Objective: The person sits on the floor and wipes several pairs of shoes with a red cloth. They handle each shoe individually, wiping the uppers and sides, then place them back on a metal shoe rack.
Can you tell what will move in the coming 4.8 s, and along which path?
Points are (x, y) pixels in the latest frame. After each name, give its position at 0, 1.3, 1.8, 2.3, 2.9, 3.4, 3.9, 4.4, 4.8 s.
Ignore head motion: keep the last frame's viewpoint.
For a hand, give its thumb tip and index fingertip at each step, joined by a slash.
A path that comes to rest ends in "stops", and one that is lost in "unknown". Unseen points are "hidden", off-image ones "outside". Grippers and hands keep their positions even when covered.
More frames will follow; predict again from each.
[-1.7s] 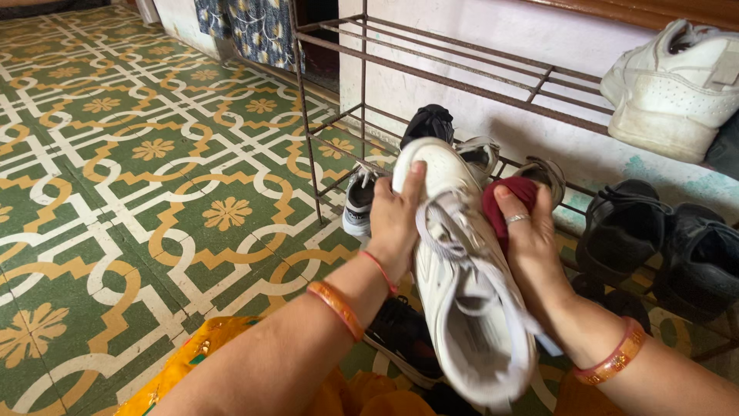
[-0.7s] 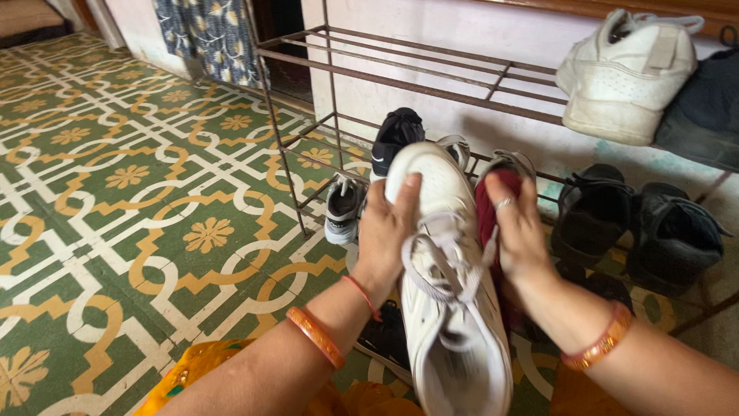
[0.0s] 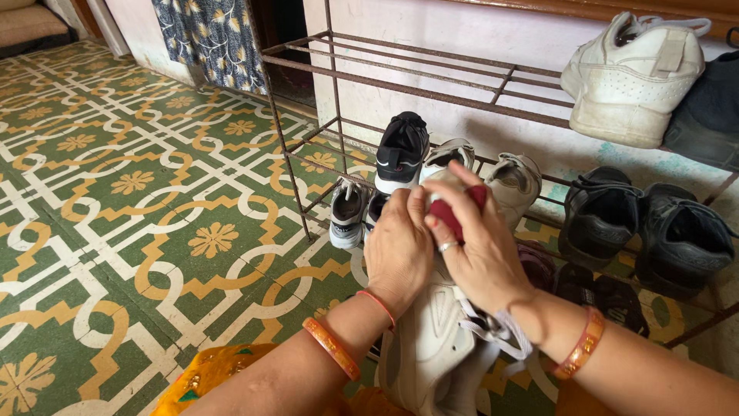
white lace-up sneaker: (439, 312) (444, 280) (414, 245) (523, 142) (512, 55) (499, 48) stops
white lace-up sneaker: (629, 81) (629, 81) (629, 81) (629, 81) (629, 81) (629, 81) (639, 60) (615, 258) (568, 295)
dark red cloth: (456, 214) (514, 258) (483, 287) (517, 283) (501, 220) (550, 197) (526, 183) (522, 202) (438, 238)
left hand: (420, 190)/(416, 203) (446, 199)/(435, 198) (351, 143)/(349, 157) (557, 266)/(471, 131) (522, 94)/(470, 14) (556, 181)/(534, 131) (504, 191)/(489, 157) (522, 172)/(507, 155) (429, 150)/(408, 147)
right hand: (430, 222)/(433, 187) (510, 159)/(502, 154) (450, 205)/(434, 209) (578, 128)/(537, 123) (524, 154)/(530, 128) (574, 118)/(574, 93) (583, 97)/(638, 70) (710, 268)/(736, 286) (675, 363)/(720, 403)

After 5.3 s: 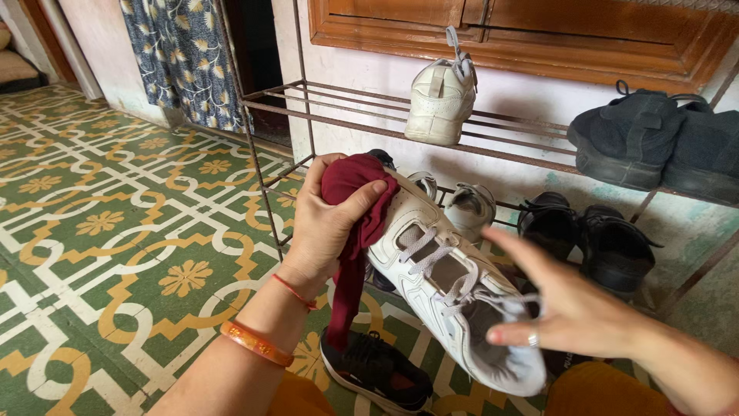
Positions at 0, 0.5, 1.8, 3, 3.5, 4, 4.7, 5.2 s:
white lace-up sneaker: (445, 277) (419, 268) (443, 273) (461, 220) (563, 149) (539, 132) (542, 122) (542, 122)
dark red cloth: (356, 208) (429, 281) (449, 246) (397, 202) (525, 255) (500, 226) (469, 236) (380, 276)
left hand: (382, 191)/(358, 170) (458, 280)/(456, 222) (453, 263)/(447, 236) (400, 213)/(395, 186) (551, 301)/(496, 203) (494, 215)/(475, 155) (455, 234)/(445, 164) (370, 270)/(363, 210)
right hand: (502, 331)/(496, 230) (471, 300)/(478, 212) (480, 288)/(496, 190) (524, 255)/(561, 183) (594, 199)/(577, 190) (531, 184)/(572, 164) (522, 191)/(552, 145) (430, 293)/(407, 247)

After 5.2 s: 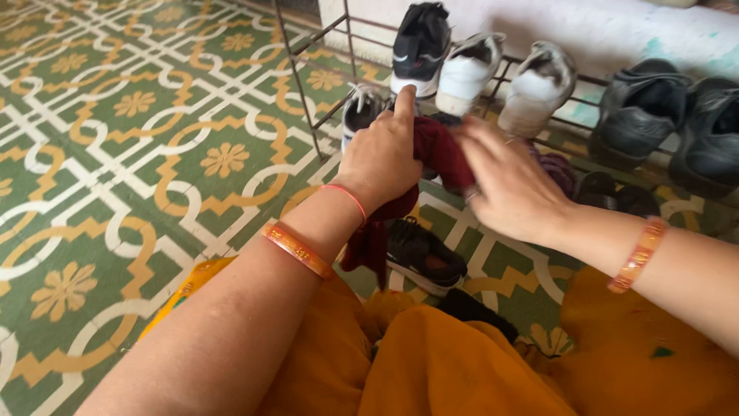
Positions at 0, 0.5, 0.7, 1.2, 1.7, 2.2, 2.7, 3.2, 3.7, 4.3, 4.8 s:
dark red cloth: (421, 168) (353, 241) (329, 260) (329, 255) (348, 191) (342, 171) (309, 123) (371, 153) (406, 190) (395, 241) (372, 252)
black sneaker with white sole: (420, 254) (420, 254) (400, 251) (402, 236) (377, 196) (397, 203) (404, 209) (434, 208) (429, 195) (400, 214) (345, 161)
left hand: (410, 161)/(405, 87) (344, 234)/(343, 177) (323, 256)/(315, 201) (332, 251)/(324, 197) (354, 192)/(350, 178) (334, 154)/(330, 148) (333, 112)/(317, 116) (379, 151)/(366, 153) (412, 179)/(394, 181) (388, 172)/(365, 164) (368, 165)/(310, 155)
right hand: (477, 188)/(457, 135) (410, 263)/(422, 221) (423, 286)/(439, 234) (409, 287)/(419, 270) (364, 198)/(364, 204) (364, 217)/(366, 222) (386, 236)/(391, 231) (405, 220)/(407, 213) (437, 174)/(439, 210) (401, 217)/(395, 213) (380, 232)/(381, 204)

